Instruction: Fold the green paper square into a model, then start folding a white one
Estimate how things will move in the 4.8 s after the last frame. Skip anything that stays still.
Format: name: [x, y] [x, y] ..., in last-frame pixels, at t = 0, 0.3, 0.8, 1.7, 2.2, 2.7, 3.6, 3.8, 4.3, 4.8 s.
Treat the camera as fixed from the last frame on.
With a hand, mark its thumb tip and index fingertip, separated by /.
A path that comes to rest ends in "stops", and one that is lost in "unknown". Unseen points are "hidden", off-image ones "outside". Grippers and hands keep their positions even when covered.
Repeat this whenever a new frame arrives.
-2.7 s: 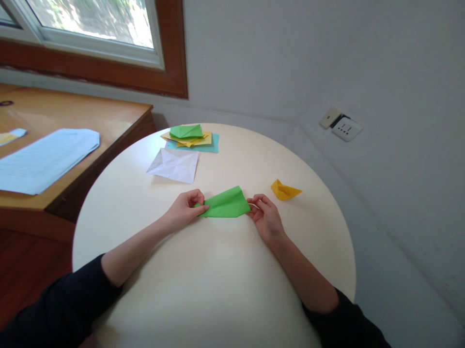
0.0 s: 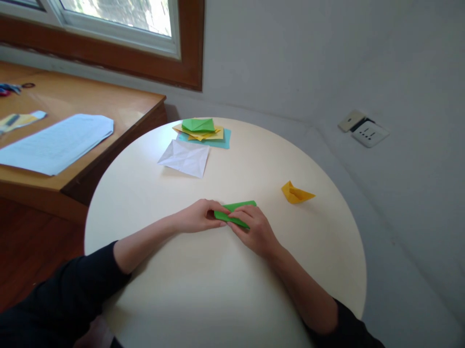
left hand: [225, 223]/[232, 217] [221, 223]/[229, 220] [219, 212]/[219, 217] [217, 208]/[217, 212] [216, 209]/[214, 212] [216, 209]/[214, 213] [219, 212]/[213, 216] [218, 210]/[211, 215] [217, 209]/[212, 214] [217, 210]/[214, 213]
right hand: [231, 220]/[227, 220] [231, 221]/[228, 221] [231, 219]/[228, 218] [236, 213]/[235, 217] [242, 209]/[243, 212] [243, 207]/[243, 211] [242, 211]/[241, 212] [241, 209]/[240, 210] [240, 206]/[240, 209] [239, 206]/[239, 203]

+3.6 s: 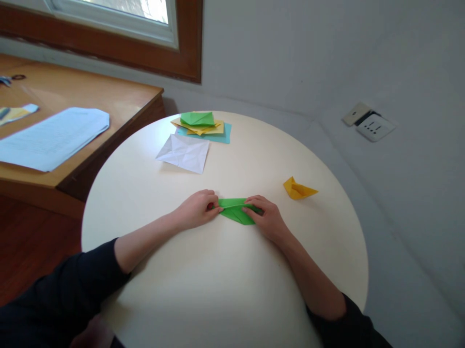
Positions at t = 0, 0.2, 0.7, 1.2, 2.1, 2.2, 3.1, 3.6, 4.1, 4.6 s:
left hand: [220, 209]/[214, 214] [219, 207]/[212, 213] [218, 206]/[213, 211] [218, 207]/[215, 210] [216, 206]/[229, 203] [218, 210]/[230, 210] [226, 222]/[235, 206] [230, 225]/[235, 202] [226, 221]/[228, 202] [218, 212]/[227, 202]
right hand: [244, 208]/[242, 209] [243, 206]/[241, 207] [241, 203]/[241, 206] [241, 203]/[240, 200] [242, 204]/[240, 190] [242, 204]/[240, 190] [237, 213]/[228, 198] [227, 219]/[228, 198] [228, 219]/[230, 197] [230, 216]/[228, 200]

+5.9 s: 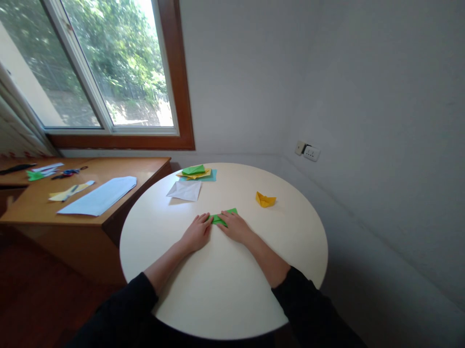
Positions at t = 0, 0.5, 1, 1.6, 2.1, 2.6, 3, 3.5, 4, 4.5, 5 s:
green folded origami paper: [219, 217] [220, 217] [220, 218] [220, 220] [220, 219] [222, 209] [222, 204] [222, 219] [222, 228] [219, 227] [218, 227]
left hand: [209, 226]/[214, 218] [209, 226]/[215, 217] [210, 226]/[215, 217] [210, 227]/[216, 220] [213, 225]/[219, 220] [210, 210]/[213, 215] [209, 205]/[211, 210] [214, 219]/[216, 223] [216, 221]/[218, 227] [212, 226]/[216, 228] [211, 223]/[215, 229]
right hand: [218, 224]/[216, 216] [218, 224]/[216, 216] [218, 225]/[216, 216] [219, 225]/[216, 219] [219, 226]/[216, 220] [226, 211]/[223, 196] [227, 209]/[232, 192] [222, 215]/[220, 202] [220, 219]/[220, 218] [220, 220]/[222, 225] [219, 221]/[220, 227]

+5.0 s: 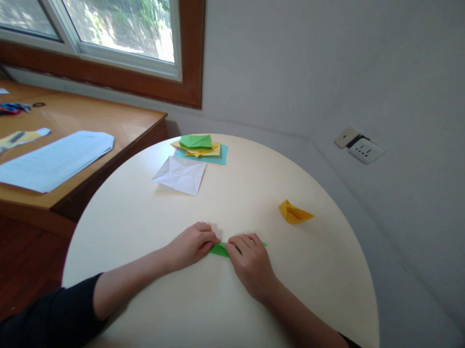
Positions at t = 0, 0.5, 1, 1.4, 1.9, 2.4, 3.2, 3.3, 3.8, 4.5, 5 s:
green folded origami paper: [224, 249] [225, 249] [224, 252] [222, 251] [220, 254] [223, 249] [226, 252] [225, 253] [227, 254] [238, 244] [228, 240]
left hand: [214, 240]/[218, 249] [209, 246]/[220, 247] [211, 245]/[215, 247] [211, 249]/[213, 250] [203, 250]/[211, 246] [212, 246]/[217, 237] [220, 252]/[226, 251] [222, 252]/[226, 250] [223, 251]/[232, 248] [221, 237]/[222, 233] [220, 234]/[217, 237]
right hand: [228, 245]/[227, 251] [228, 251]/[224, 251] [231, 246]/[224, 241] [231, 248]/[224, 247] [228, 249]/[224, 254] [232, 248]/[225, 247] [231, 254]/[226, 253] [231, 253]/[227, 254] [231, 247]/[231, 249] [231, 251]/[219, 240] [239, 243]/[231, 232]

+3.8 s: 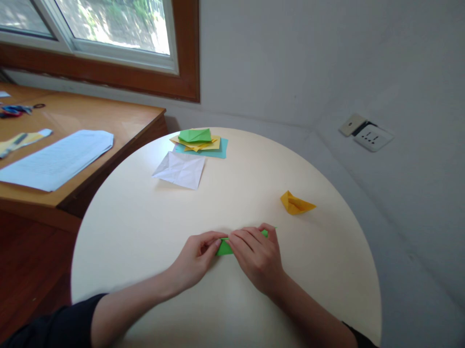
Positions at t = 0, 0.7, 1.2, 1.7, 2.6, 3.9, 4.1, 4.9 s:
green folded origami paper: [227, 246] [238, 235] [228, 232] [234, 237] [235, 256] [232, 242] [233, 239] [238, 239]
left hand: [223, 242]/[232, 240] [221, 229]/[223, 225] [220, 227]/[217, 229] [220, 228]/[216, 233] [232, 258]/[227, 245] [228, 250]/[231, 245] [226, 247]/[232, 241] [227, 247]/[244, 241]
right hand: [231, 238]/[231, 240] [231, 242]/[219, 232] [239, 235]/[230, 224] [244, 231]/[239, 229] [242, 240]/[242, 238] [256, 215]/[248, 204] [244, 229]/[245, 201] [242, 222]/[244, 207]

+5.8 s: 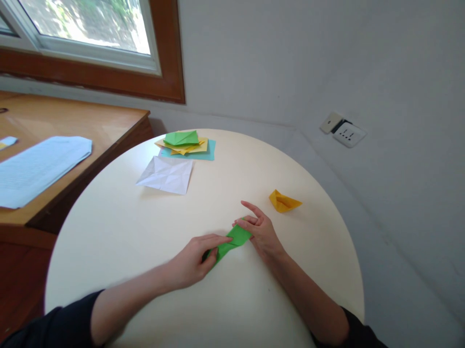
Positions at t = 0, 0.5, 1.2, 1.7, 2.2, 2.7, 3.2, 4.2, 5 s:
green folded origami paper: [231, 241] [231, 236] [231, 220] [234, 221] [235, 222] [229, 229] [227, 224] [222, 232] [215, 241]
left hand: [218, 250]/[236, 243] [223, 240]/[222, 227] [214, 226]/[211, 234] [216, 232]/[215, 240] [213, 233]/[204, 248] [217, 239]/[202, 252] [216, 233]/[205, 248] [218, 235]/[209, 249] [209, 223]/[205, 239]
right hand: [237, 220]/[240, 203] [243, 215]/[247, 204] [222, 246]/[221, 215] [223, 229]/[223, 229] [225, 229]/[225, 228] [218, 242]/[217, 239] [218, 238]/[219, 246] [213, 248]/[215, 259] [212, 255]/[226, 263]

